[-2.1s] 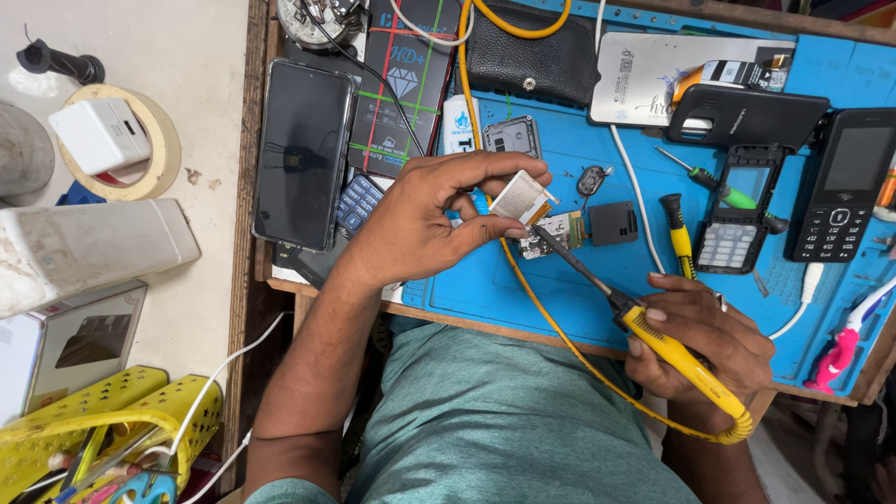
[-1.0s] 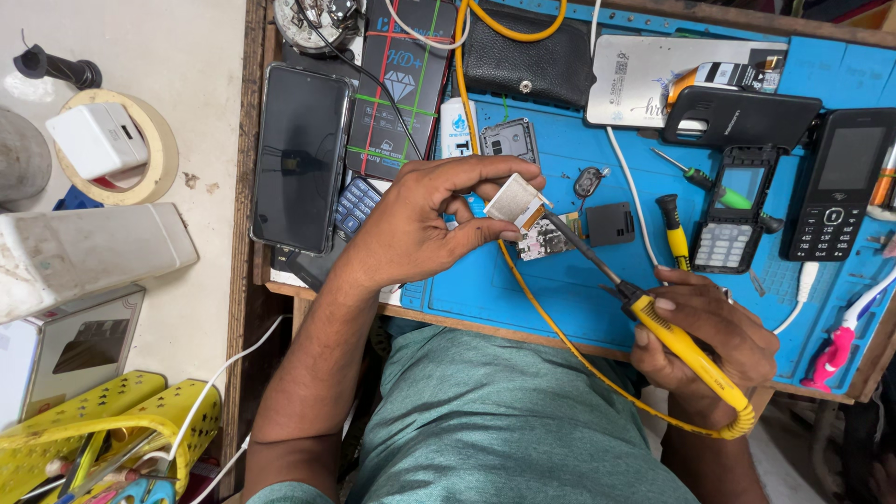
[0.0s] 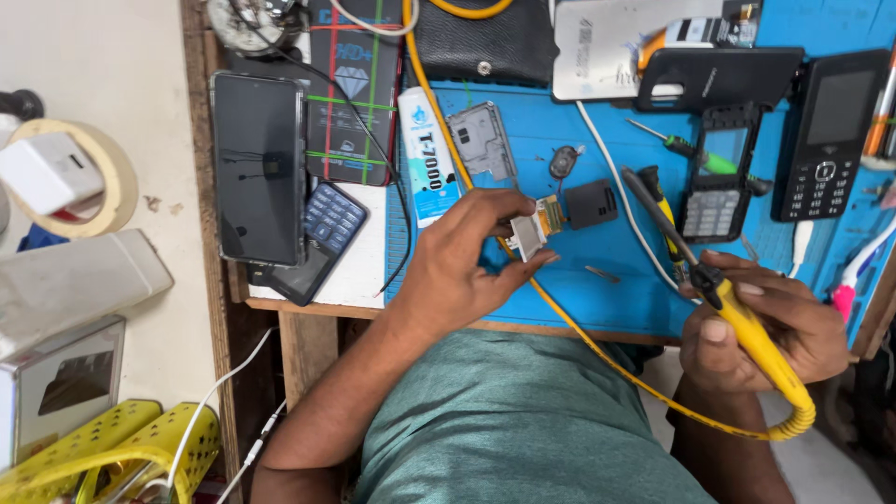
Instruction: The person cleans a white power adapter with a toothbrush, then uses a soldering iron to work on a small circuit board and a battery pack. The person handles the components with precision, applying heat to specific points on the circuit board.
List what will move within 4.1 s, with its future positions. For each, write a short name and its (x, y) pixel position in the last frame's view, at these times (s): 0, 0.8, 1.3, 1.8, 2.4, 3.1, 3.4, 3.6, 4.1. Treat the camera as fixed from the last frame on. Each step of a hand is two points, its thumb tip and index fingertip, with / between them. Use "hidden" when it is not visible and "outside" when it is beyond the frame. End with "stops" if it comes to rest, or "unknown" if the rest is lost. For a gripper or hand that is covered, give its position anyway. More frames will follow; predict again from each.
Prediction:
yellow soldering iron: (738, 316) (709, 311) (703, 305) (700, 311) (691, 317) (674, 317) (668, 315) (663, 318) (664, 311)
small phone LCD screen with orange flex cable: (528, 235) (555, 234) (560, 227) (565, 225) (559, 224) (561, 227) stops
left hand: (549, 257)/(530, 206) (565, 247)/(575, 194) (571, 243)/(571, 196) (580, 244)/(560, 183) (574, 247)/(552, 194) (571, 249)/(556, 200) stops
right hand: (717, 316)/(746, 288) (682, 297)/(715, 277) (677, 293)/(708, 275) (675, 296)/(707, 280) (670, 313)/(700, 294) (655, 314)/(670, 297) (653, 311)/(664, 294) (644, 316)/(655, 296) (645, 307)/(659, 288)

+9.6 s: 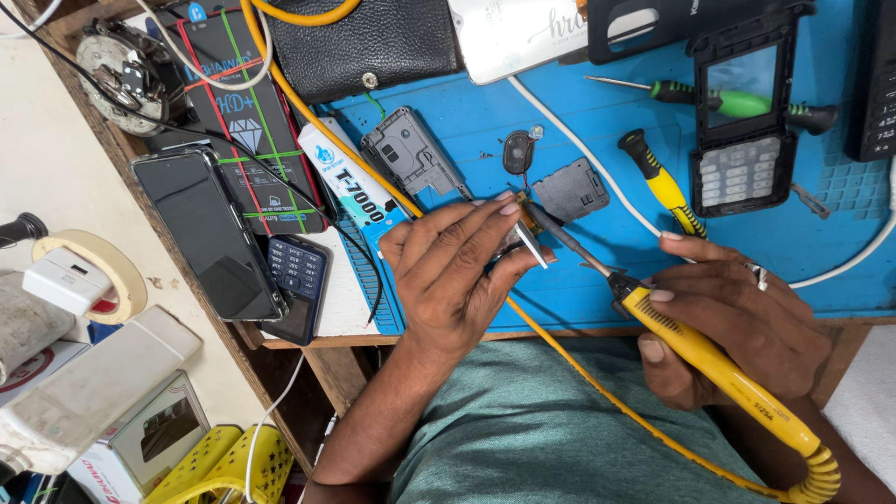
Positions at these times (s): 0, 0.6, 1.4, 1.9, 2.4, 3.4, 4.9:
yellow soldering iron: (666, 325) (667, 323) (680, 327) (705, 333) (704, 328) (689, 328) (670, 324)
right hand: (644, 322)/(660, 297) (643, 318)/(660, 293) (660, 321)/(674, 298) (684, 329)/(710, 298) (680, 328)/(711, 296) (667, 327)/(680, 302) (647, 314)/(662, 293)

